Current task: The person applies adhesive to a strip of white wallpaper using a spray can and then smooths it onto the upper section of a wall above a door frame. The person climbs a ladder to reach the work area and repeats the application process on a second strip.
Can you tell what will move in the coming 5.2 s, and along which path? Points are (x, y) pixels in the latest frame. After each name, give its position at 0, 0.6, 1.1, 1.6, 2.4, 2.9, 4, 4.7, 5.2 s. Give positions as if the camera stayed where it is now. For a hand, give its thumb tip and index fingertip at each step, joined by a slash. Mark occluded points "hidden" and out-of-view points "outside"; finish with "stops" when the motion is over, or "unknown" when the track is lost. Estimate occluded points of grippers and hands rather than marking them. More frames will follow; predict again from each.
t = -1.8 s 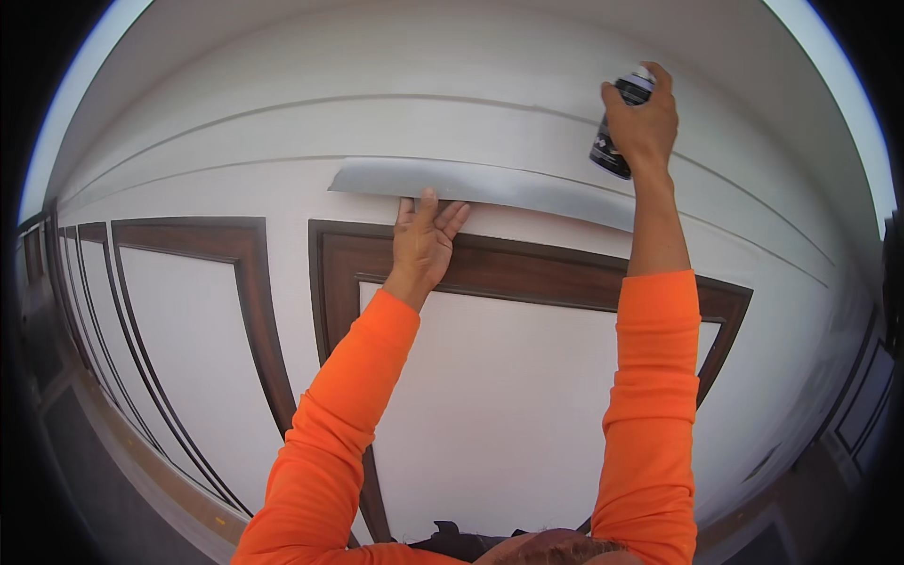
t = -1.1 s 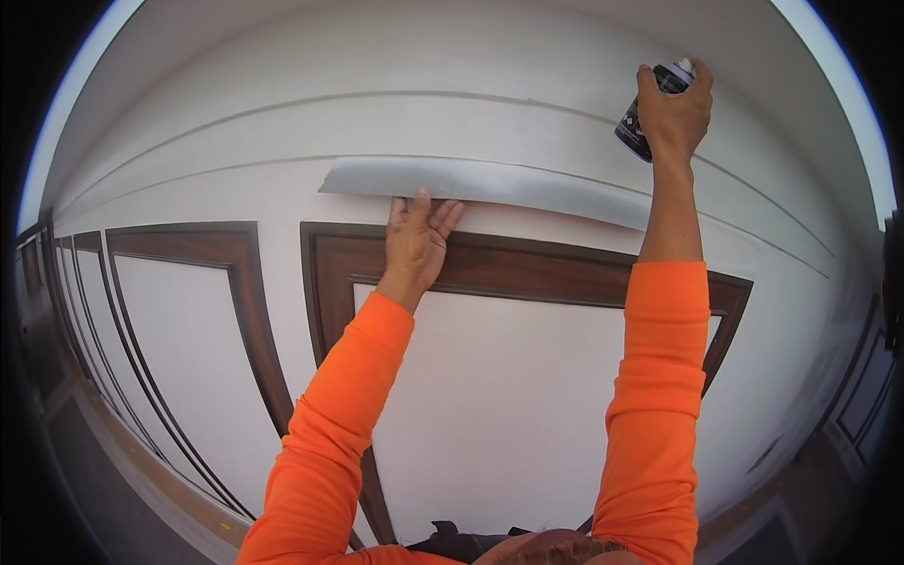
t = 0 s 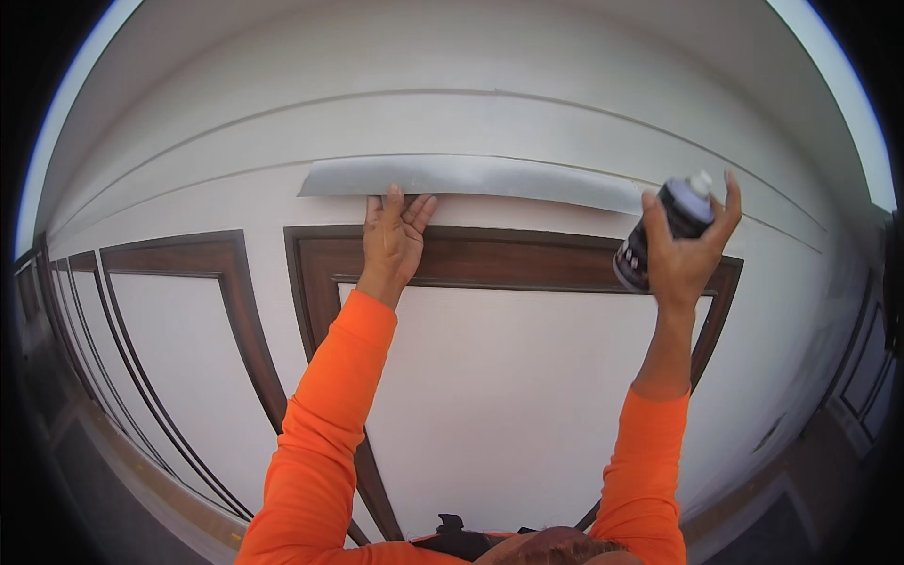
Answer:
black spray can: (664, 233) (606, 393) (606, 392) (573, 309) (543, 134) (549, 67) (626, 255) (668, 337) (673, 345)
long white paper strip: (473, 177) (477, 176) (479, 175) (472, 175) (447, 172) (450, 171) (468, 174) (476, 176) (488, 186)
right hand: (650, 198)/(723, 173) (596, 385)/(655, 348) (597, 384)/(646, 346) (554, 299)/(598, 244) (513, 102)/(546, 59) (516, 35)/outside (608, 225)/(675, 169) (664, 315)/(726, 272) (672, 324)/(730, 285)

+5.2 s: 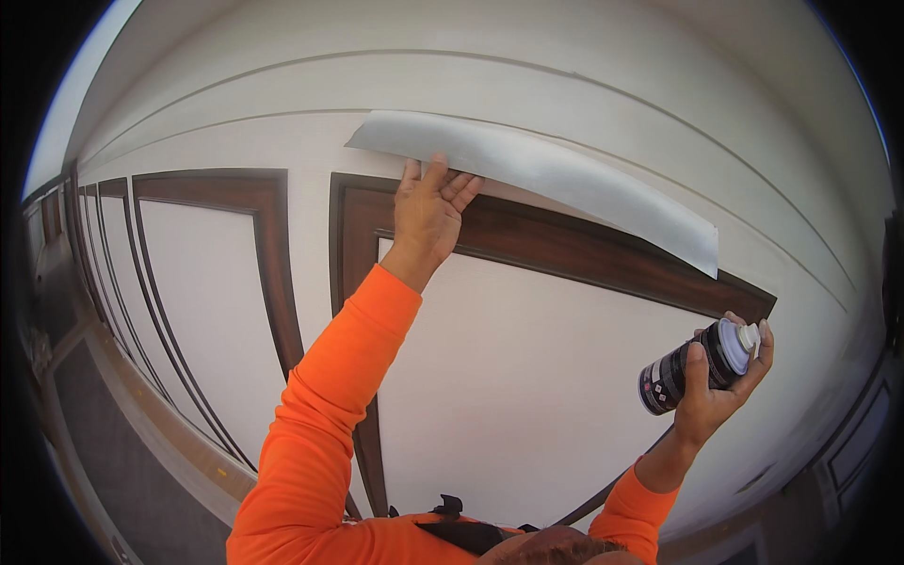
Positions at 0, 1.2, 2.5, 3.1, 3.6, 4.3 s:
black spray can: (696, 367) (411, 456) (271, 545) (234, 533) (238, 549) outside
long white paper strip: (544, 167) (384, 447) (310, 464) (252, 463) (250, 476) (245, 495)
left hand: (443, 155)/(441, 146) (362, 460)/(369, 451) (256, 536)/(257, 524) (230, 533)/(235, 533) (238, 533)/(239, 528) (234, 558)/(230, 548)
right hand: (701, 345)/(763, 320) (395, 479)/(405, 414) (356, 524)/(343, 498) (340, 517)/(335, 511) (345, 508)/(341, 510) (353, 535)/(350, 532)

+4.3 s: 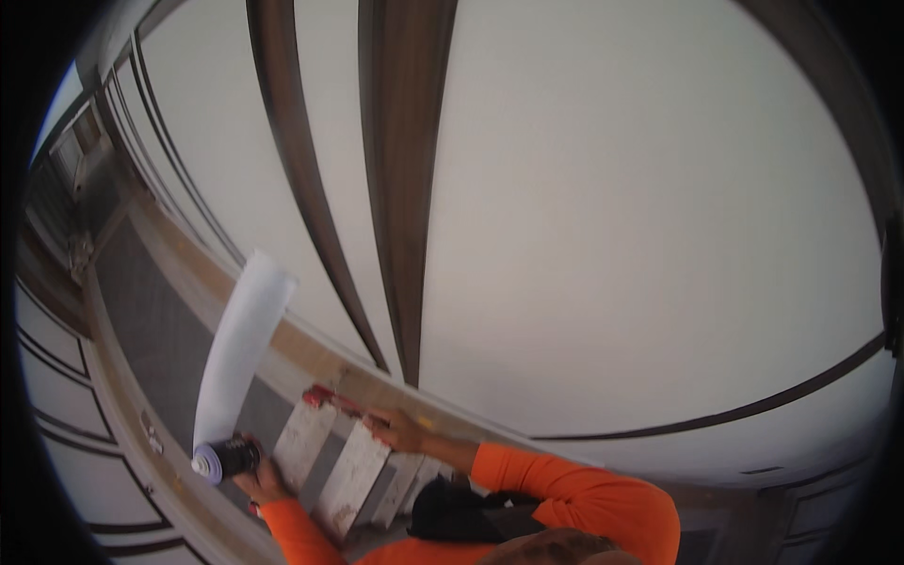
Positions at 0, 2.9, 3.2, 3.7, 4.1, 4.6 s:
black spray can: (227, 459) outside outside outside outside outside
long white paper strip: (237, 356) (362, 563) outside outside outside outside
left hand: (218, 447)/(215, 432) outside outside outside outside outside

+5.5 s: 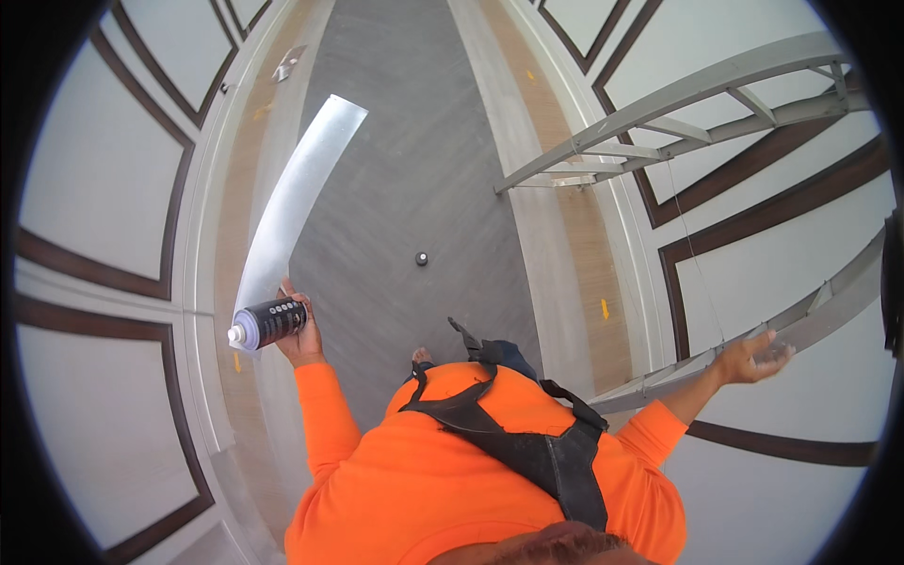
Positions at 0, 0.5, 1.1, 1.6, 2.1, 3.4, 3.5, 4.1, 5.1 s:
black spray can: (270, 322) (300, 234) (377, 127) (361, 80) hidden (326, 56) (324, 58) (293, 32) hidden
long white paper strip: (290, 205) (339, 139) (407, 69) (395, 28) outside (361, 14) (357, 17) outside outside
aluminum stepladder with red hinges: (749, 212) (749, 212) (772, 192) (770, 136) (756, 76) (743, 70) (745, 67) (733, 2) outside
left hand: (264, 308)/(273, 287) (299, 220)/(306, 205) (372, 117)/(380, 110) (358, 68)/(366, 61) (351, 17)/(361, 13) (310, 52)/(321, 45) (307, 55)/(318, 48) (286, 33)/(295, 27) outside
right hand: (772, 329)/(789, 345) (708, 194)/(709, 198) (683, 157)/(673, 156) (652, 101)/(645, 104) (608, 53)/(603, 54) (587, 33)/(582, 35) (587, 32)/(582, 34) outside outside

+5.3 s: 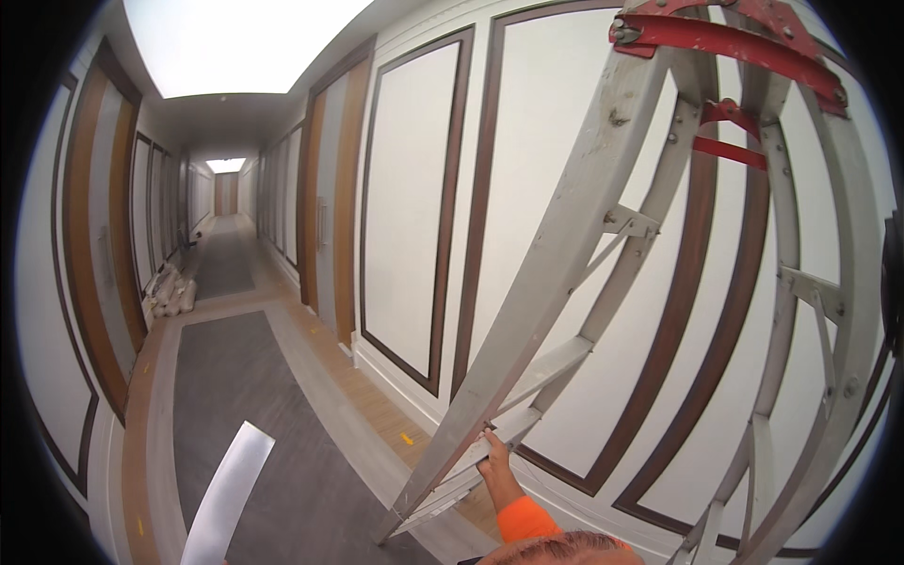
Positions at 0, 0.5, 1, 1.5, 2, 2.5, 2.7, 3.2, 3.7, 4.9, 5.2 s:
black spray can: hidden (212, 523) (239, 556) outside hidden hidden hidden hidden hidden hidden (818, 492)
long white paper strip: (225, 497) (247, 444) (329, 481) outside hidden hidden hidden hidden hidden (780, 537) (830, 390)
aluminum stepladder with red hinges: (657, 339) (613, 521) stops
left hand: outside (204, 519)/(216, 512) (232, 544)/(240, 532) outside unknown
right hand: (486, 427)/(484, 431) (515, 488)/(521, 490) outside unknown

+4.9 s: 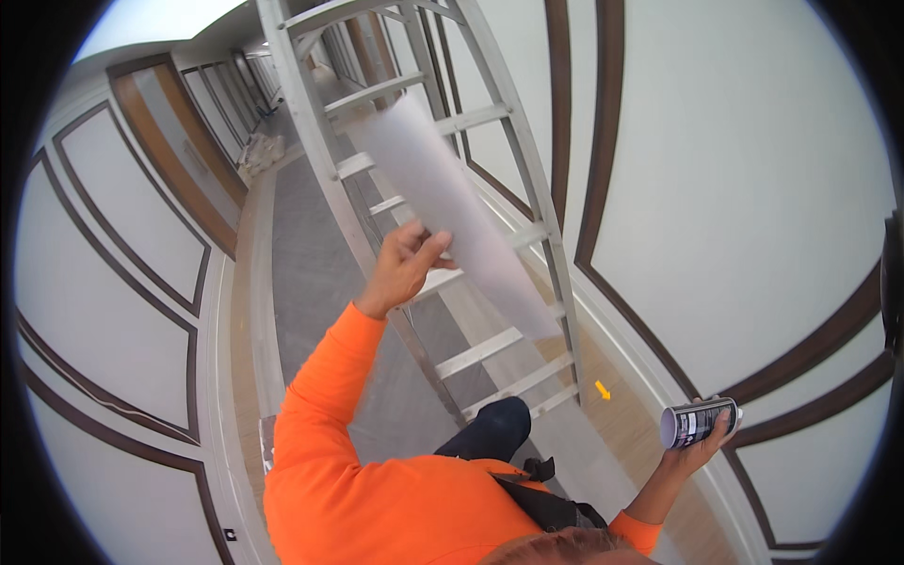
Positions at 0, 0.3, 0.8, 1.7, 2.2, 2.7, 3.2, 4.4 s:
black spray can: (699, 422) (716, 316) (763, 319) outside outside outside outside hidden
long white paper strip: (459, 219) (475, 46) (422, 44) outside outside outside outside outside
left hand: (446, 233)/(456, 226) outside outside outside outside outside outside outside
right hand: (712, 412)/(733, 401) (730, 295)/(755, 286) (784, 293)/(796, 297) outside outside outside outside unknown

